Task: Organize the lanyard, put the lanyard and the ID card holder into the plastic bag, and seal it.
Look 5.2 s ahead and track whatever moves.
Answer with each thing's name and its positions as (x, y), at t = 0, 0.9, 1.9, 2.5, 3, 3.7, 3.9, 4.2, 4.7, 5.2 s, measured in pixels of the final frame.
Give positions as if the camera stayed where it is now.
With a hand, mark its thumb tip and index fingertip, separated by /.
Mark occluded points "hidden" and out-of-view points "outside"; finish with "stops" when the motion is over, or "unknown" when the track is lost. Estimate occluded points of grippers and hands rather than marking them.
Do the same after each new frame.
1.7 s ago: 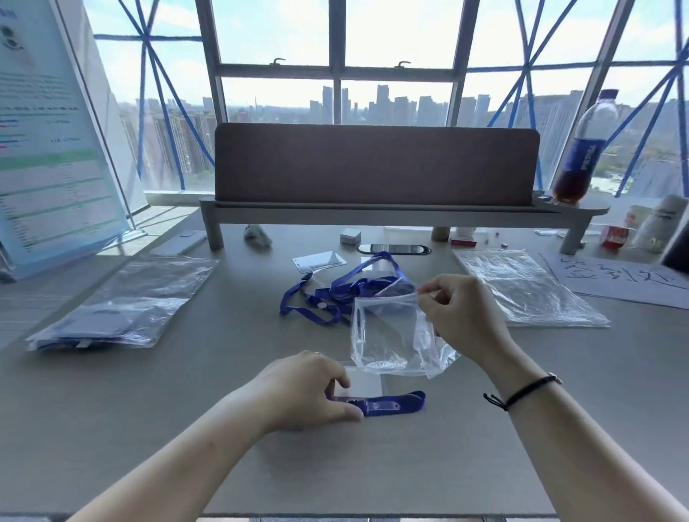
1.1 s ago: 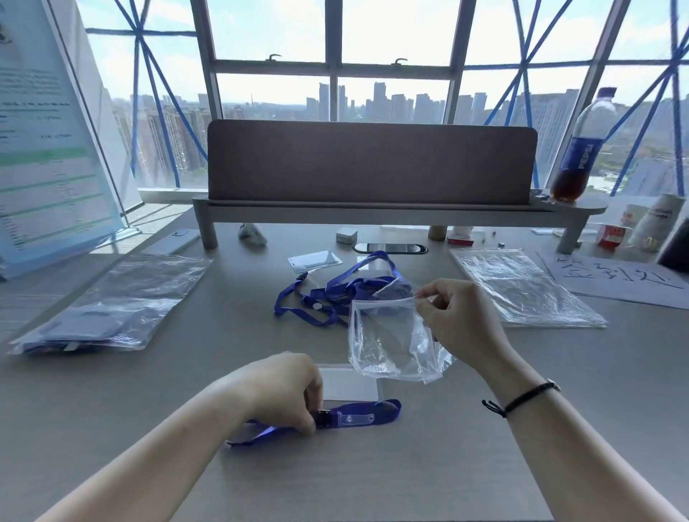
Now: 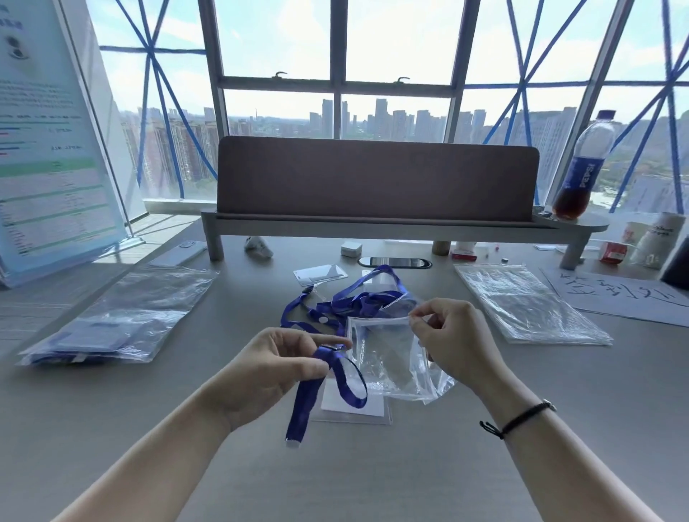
blue lanyard: (326, 371) (350, 367) (403, 355) (402, 357) (402, 358) (399, 355) (394, 365) hidden hidden hidden
clear ID card holder with white card: (353, 401) (353, 401) (353, 401) (354, 398) (342, 396) (357, 344) (363, 331) (381, 356) (393, 354) (381, 365)
clear zip plastic bag: (394, 360) (409, 367) (428, 359) (414, 353) (410, 351) (408, 357) (407, 359) (412, 357) (418, 365) (428, 341)
left hand: (330, 376)/(311, 372) (349, 332)/(365, 331) (400, 297)/(412, 320) (345, 414)/(337, 379) (317, 416)/(314, 366) (329, 331)/(325, 311) (334, 325)/(326, 310) (356, 346)/(341, 337) (391, 340)/(374, 348) (369, 290)/(378, 305)
right hand: (415, 316)/(411, 324) (413, 318)/(410, 325) (425, 311)/(420, 317) (437, 314)/(432, 323) (429, 311)/(426, 320) (414, 309)/(411, 319) (412, 310)/(408, 320) (411, 308)/(408, 317) (400, 318)/(401, 321) (358, 342)/(359, 324)

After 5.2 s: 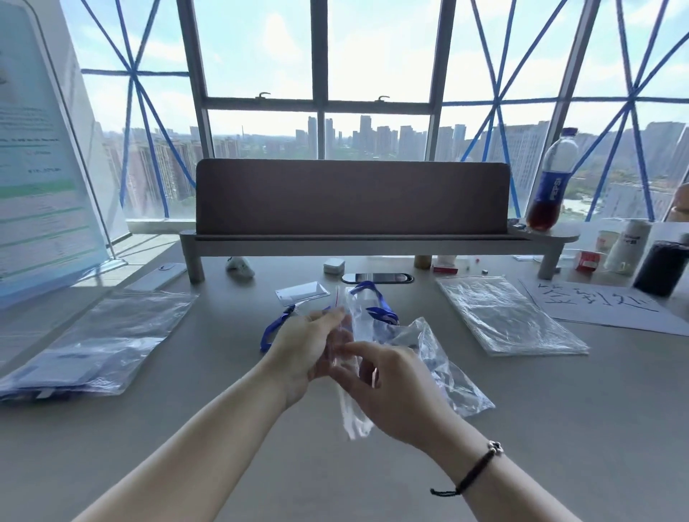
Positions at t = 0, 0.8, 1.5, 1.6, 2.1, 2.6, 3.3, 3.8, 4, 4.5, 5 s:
blue lanyard: hidden (357, 451) (436, 406) (422, 418) (368, 423) (361, 411) (293, 386) (88, 384) (37, 371) (42, 373) (46, 377)
clear ID card holder with white card: (353, 389) (313, 427) (404, 363) (392, 386) (339, 400) (334, 380) (282, 355) (99, 353) (51, 346) (55, 360) (62, 361)
clear zip plastic bag: (404, 361) (346, 349) (414, 328) (400, 335) (375, 330) (355, 316) (327, 307) (159, 332) (116, 328) (105, 348) (105, 342)
left hand: (344, 311)/(354, 325) (361, 205)/(352, 223) (339, 211)/(332, 189) (367, 219)/(363, 204) (305, 235)/(297, 249) (303, 348)/(313, 322) (276, 349)/(273, 353) (80, 339)/(87, 338) (30, 334)/(26, 336) (17, 357)/(15, 366) (22, 359)/(20, 366)
right hand: (332, 365)/(334, 346) (349, 200)/(379, 224) (377, 204)/(391, 221) (363, 207)/(373, 222) (420, 208)/(428, 226) (379, 189)/(378, 202) (351, 195)/(357, 207) (242, 266)/(245, 271) (196, 268)/(202, 271) (147, 293)/(170, 281) (91, 361)/(100, 342)

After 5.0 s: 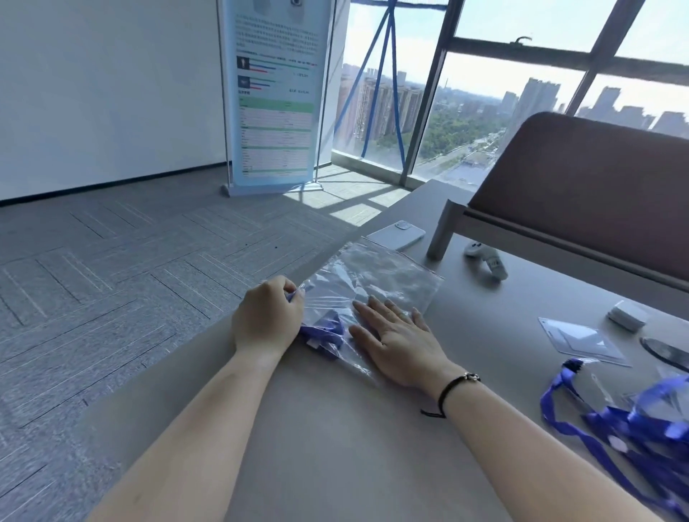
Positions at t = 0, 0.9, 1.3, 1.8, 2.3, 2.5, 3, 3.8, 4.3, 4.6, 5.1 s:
left hand: (298, 288)/(293, 292) (616, 475)/(617, 422) (653, 502)/(663, 510) (648, 501)/(630, 495) outside (619, 423)/(642, 428) outside outside (646, 514)/outside (557, 419)/(562, 416) (536, 386)/(540, 374)
right hand: (354, 324)/(356, 299) outside/(664, 481) outside outside outside outside outside outside outside (596, 439)/(588, 409) (536, 358)/(555, 345)

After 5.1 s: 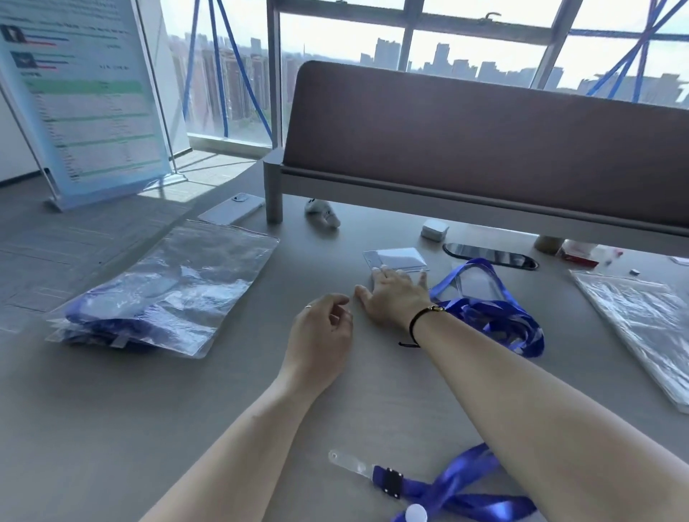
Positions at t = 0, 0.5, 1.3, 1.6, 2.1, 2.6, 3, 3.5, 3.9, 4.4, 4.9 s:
clear ID card holder with white card: (395, 262) (383, 344) (444, 431) stops
clear zip plastic bag: (646, 334) (646, 334) (646, 334) (646, 334) (646, 334) (646, 334) (668, 341) (607, 345) (530, 325) (478, 345) (486, 358)
left hand: (343, 309)/(349, 298) (366, 357)/(364, 354) (546, 409)/(555, 406) (619, 399)/(618, 392) (661, 374)/(661, 360) (668, 373)/(666, 376) outside/(670, 387) (615, 341)/(630, 342) (522, 300)/(529, 297) (447, 366)/(439, 348) (441, 356)/(443, 360)
right hand: (357, 286)/(377, 270) (366, 405)/(360, 402) (567, 414)/(563, 414) (647, 387)/(644, 390) outside/(676, 386) outside/(681, 381) outside (653, 380)/(673, 390) (615, 396)/(629, 398) (504, 350)/(497, 346) (453, 384)/(449, 367)

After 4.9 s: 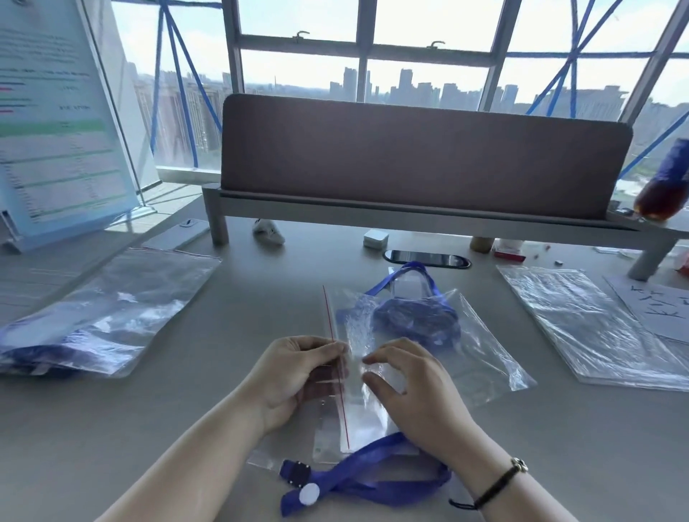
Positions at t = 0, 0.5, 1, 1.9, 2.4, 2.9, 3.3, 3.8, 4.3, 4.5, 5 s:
blue lanyard: (361, 477) (361, 477) (361, 477) (361, 477) (361, 477) (375, 471) (345, 482) (326, 415) (387, 363) (397, 334) (398, 346)
clear zip plastic bag: (415, 353) (418, 350) (406, 356) (402, 330) (420, 334) (412, 343) (412, 345) (409, 344) (423, 345) (423, 344) (418, 341)
left hand: (347, 350)/(351, 354) (362, 356)/(353, 368) (365, 350)/(362, 364) (356, 366)/(357, 355) (413, 457)/(394, 417) (350, 492)/(362, 493) (327, 425)/(365, 444) (352, 379)/(333, 376) (404, 348)/(409, 341) (398, 313)/(412, 314) (404, 306)/(412, 306)
right hand: (364, 375)/(361, 361) (349, 373)/(353, 362) (365, 359)/(350, 359) (450, 313)/(443, 308) (464, 320)/(456, 313) (448, 325)/(440, 325) (444, 324)/(439, 327) (437, 329)/(429, 329) (434, 327)/(427, 326) (431, 328)/(426, 326) (449, 323)/(441, 318)

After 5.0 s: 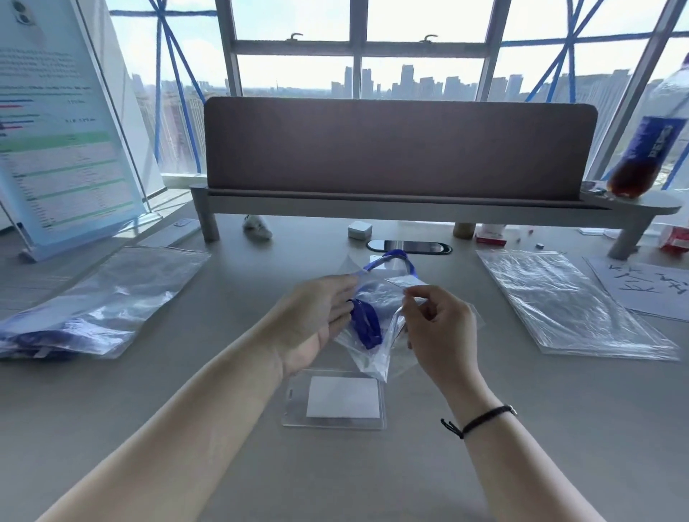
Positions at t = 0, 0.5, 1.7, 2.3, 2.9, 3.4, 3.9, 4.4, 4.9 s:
blue lanyard: (365, 323) (359, 329) (373, 340) (371, 329) (348, 334) (326, 340) (280, 357) (270, 382) (260, 371)
clear ID card holder with white card: (336, 399) (336, 400) (336, 325) (373, 327) (368, 338) (363, 350) (303, 403) (283, 432) (268, 411)
clear zip plastic bag: (390, 321) (374, 319) (389, 326) (403, 323) (403, 328) (340, 322) (330, 313) (318, 327) (312, 314)
left hand: (359, 281)/(371, 283) (312, 437)/(302, 380) (306, 330)/(307, 321) (345, 329)/(323, 339) (332, 308)/(339, 314) (314, 262)/(322, 260) (299, 165)/(305, 143) (301, 155)/(305, 162) (288, 179)/(277, 193)
right hand: (408, 298)/(400, 293) (400, 301)/(391, 299) (393, 302)/(386, 306) (399, 298)/(395, 297) (333, 329)/(335, 306) (341, 262)/(355, 238) (319, 174)/(327, 186) (314, 153)/(335, 176) (356, 156)/(369, 173)

